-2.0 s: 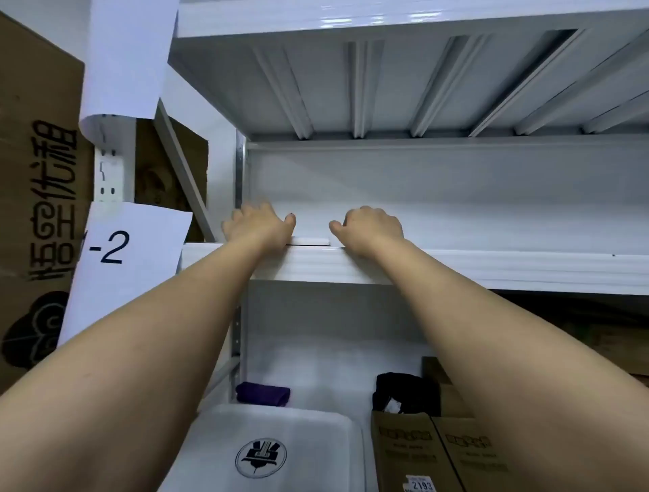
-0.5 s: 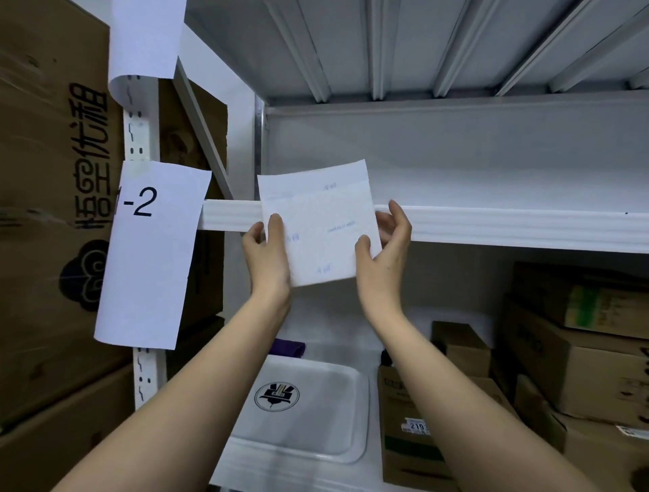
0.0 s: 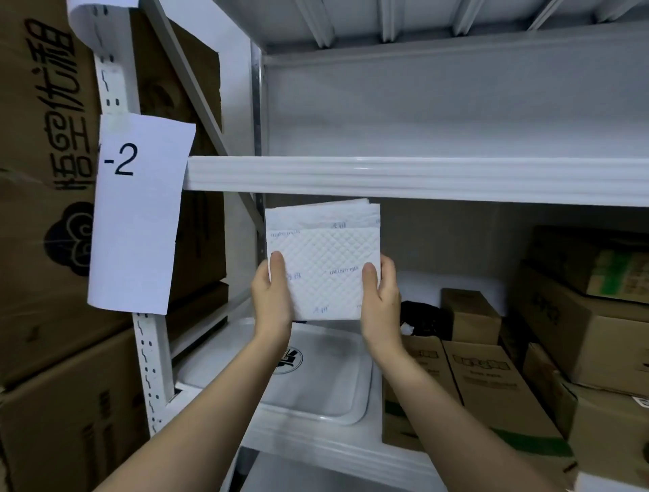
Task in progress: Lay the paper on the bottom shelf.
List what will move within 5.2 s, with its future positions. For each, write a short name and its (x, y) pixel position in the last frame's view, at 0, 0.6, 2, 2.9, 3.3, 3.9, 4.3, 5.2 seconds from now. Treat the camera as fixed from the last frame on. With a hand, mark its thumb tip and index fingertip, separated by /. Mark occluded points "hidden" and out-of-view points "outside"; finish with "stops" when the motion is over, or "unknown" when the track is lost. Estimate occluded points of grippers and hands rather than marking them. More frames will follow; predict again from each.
white paper sheet: (324, 262) (303, 325) (293, 329) (285, 365) (286, 367) (298, 367) (294, 366) (261, 353)
left hand: (277, 253)/(295, 265) (271, 320)/(277, 319) (263, 332)/(263, 329) (268, 347)/(270, 345) (273, 350)/(279, 345) (302, 367)/(304, 350) (296, 348)/(292, 353) (226, 329)/(229, 303)
right hand: (368, 264)/(362, 254) (334, 328)/(339, 319) (320, 342)/(316, 335) (309, 350)/(321, 343) (315, 352)/(323, 345) (316, 352)/(323, 356) (313, 349)/(315, 352) (241, 336)/(247, 319)

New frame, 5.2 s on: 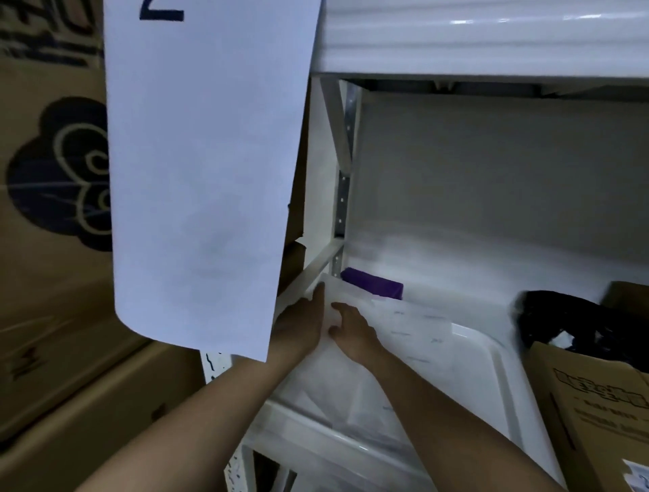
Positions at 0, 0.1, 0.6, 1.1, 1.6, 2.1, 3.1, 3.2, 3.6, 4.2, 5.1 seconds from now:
white paper sheet: (360, 355) (360, 356) (359, 358) (355, 361) (352, 361) (350, 359) (383, 369) (379, 365) (375, 366) (378, 374) (377, 372)
left hand: (314, 319)/(315, 279) (312, 329)/(320, 292) (317, 356)/(314, 324) (325, 355)/(306, 331) (328, 353)/(314, 327) (356, 344)/(356, 329) (440, 319)/(452, 333) (464, 332)/(456, 324) (484, 388)/(472, 350) (400, 353)/(388, 324) (355, 321)/(340, 300)
right hand: (329, 325)/(333, 299) (325, 327)/(332, 304) (319, 346)/(320, 314) (322, 333)/(322, 315) (328, 335)/(331, 319) (354, 338)/(367, 325) (452, 300)/(454, 309) (483, 292)/(475, 303) (513, 364)/(499, 352) (428, 365)/(451, 346) (431, 343)/(452, 334)

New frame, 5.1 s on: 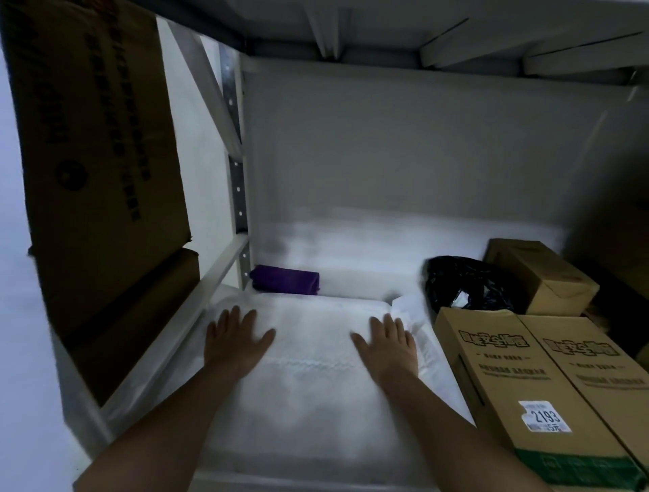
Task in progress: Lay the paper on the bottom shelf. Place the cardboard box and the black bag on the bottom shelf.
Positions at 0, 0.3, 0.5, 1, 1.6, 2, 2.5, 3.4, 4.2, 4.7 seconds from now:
white paper sheet: (304, 375) (305, 375) (304, 376) (303, 376) (306, 377) (301, 376) (302, 380) (312, 386) (299, 376) (299, 376)
left hand: (272, 327)/(254, 304) (268, 323)/(247, 299) (267, 322)/(246, 299) (262, 322)/(242, 301) (285, 344)/(274, 316) (270, 368)/(253, 334) (264, 400)/(253, 364) (269, 404)/(241, 379) (376, 353)/(354, 325) (540, 392)/(476, 352)
right hand: (354, 331)/(372, 316) (353, 332)/(373, 314) (359, 331)/(375, 318) (354, 330)/(380, 324) (337, 345)/(352, 326) (340, 370)/(361, 339) (350, 392)/(357, 371) (372, 400)/(385, 375) (408, 341)/(413, 325) (533, 368)/(541, 343)

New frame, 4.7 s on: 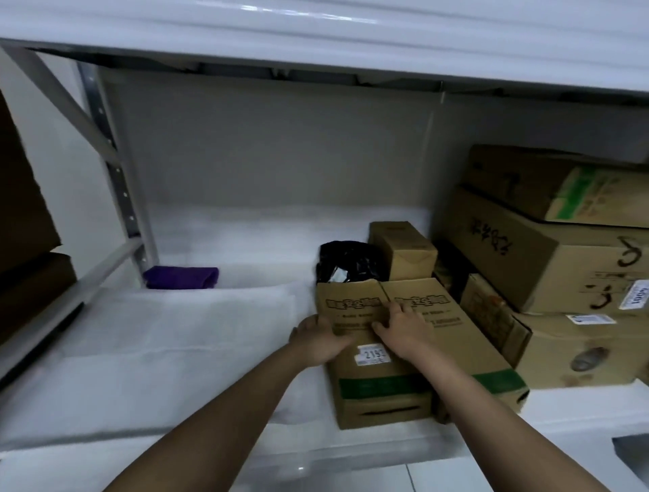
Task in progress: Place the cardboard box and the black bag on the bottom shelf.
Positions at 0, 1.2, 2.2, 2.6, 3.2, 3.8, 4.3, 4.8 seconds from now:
green-striped cardboard box with 2193 label: (369, 350) (374, 341) (359, 314) (327, 311) (278, 307) (148, 328) (128, 361) (119, 368)
left hand: (363, 333)/(335, 315) (362, 293)/(374, 307) (357, 241)/(364, 283) unknown
right hand: (372, 319)/(386, 300) (375, 284)/(374, 290) (381, 225)/(351, 227) (383, 218)/(362, 214) (335, 238)/(322, 231) (189, 271)/(185, 283) (174, 344)/(191, 313) (179, 346)/(189, 323)

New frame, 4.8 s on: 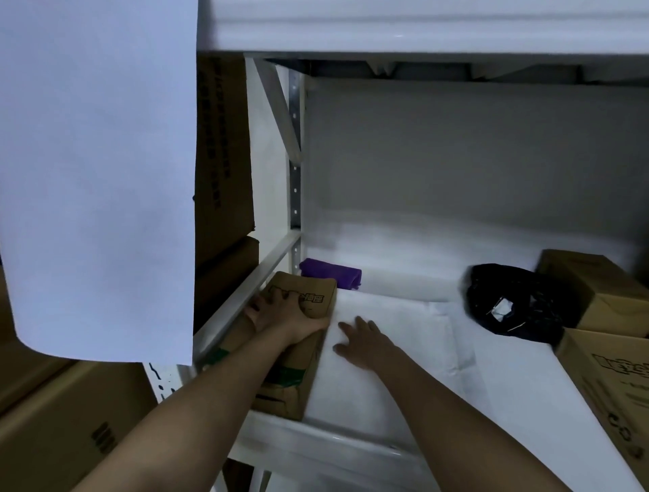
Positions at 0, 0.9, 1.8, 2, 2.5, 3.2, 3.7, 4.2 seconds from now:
green-striped cardboard box with 2193 label: (279, 345) (268, 340) (263, 333) stops
green-striped cardboard box without label: (617, 391) (617, 391) (617, 391) (617, 391) (611, 424) (589, 421) (570, 395) (532, 330)
left hand: (330, 315)/(294, 290) (330, 323)/(311, 295) (438, 302)/(434, 313) (506, 317)/(499, 334) (585, 372)/(586, 377) (632, 387)/(602, 391) outside/(605, 356) (556, 312)/(566, 320)
right hand: (334, 342)/(340, 320) (335, 342)/(340, 319) (490, 315)/(487, 320) (572, 336)/(565, 339) outside outside outside outside/(636, 312)

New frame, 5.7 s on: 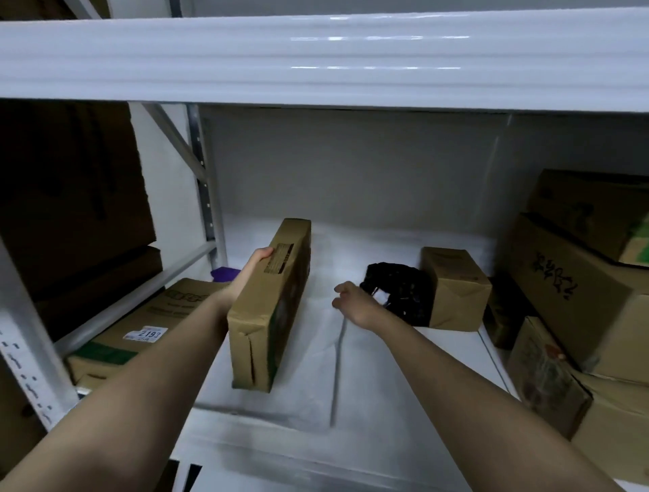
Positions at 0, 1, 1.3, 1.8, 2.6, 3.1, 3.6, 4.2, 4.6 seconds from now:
green-striped cardboard box without label: (272, 302) (237, 341) (236, 340) (236, 340) (242, 321) stops
black plastic bag: (398, 291) (398, 291) (398, 291) (398, 291) (398, 291) (395, 289) (400, 286) (371, 267) (339, 249)
left hand: (273, 257)/(279, 281) (282, 323)/(249, 302) (280, 322)/(246, 302) (278, 319)/(256, 298) (369, 302)/(351, 281) (376, 298)/(361, 289) (380, 286)/(369, 288) (356, 251)/(357, 254) (316, 237)/(315, 244)
right hand: (330, 300)/(335, 288) (296, 352)/(299, 331) (296, 351)/(298, 329) (299, 348)/(305, 330) (387, 309)/(397, 291) (402, 293)/(399, 280) (415, 278)/(412, 267) (378, 264)/(391, 247) (382, 231)/(381, 252)

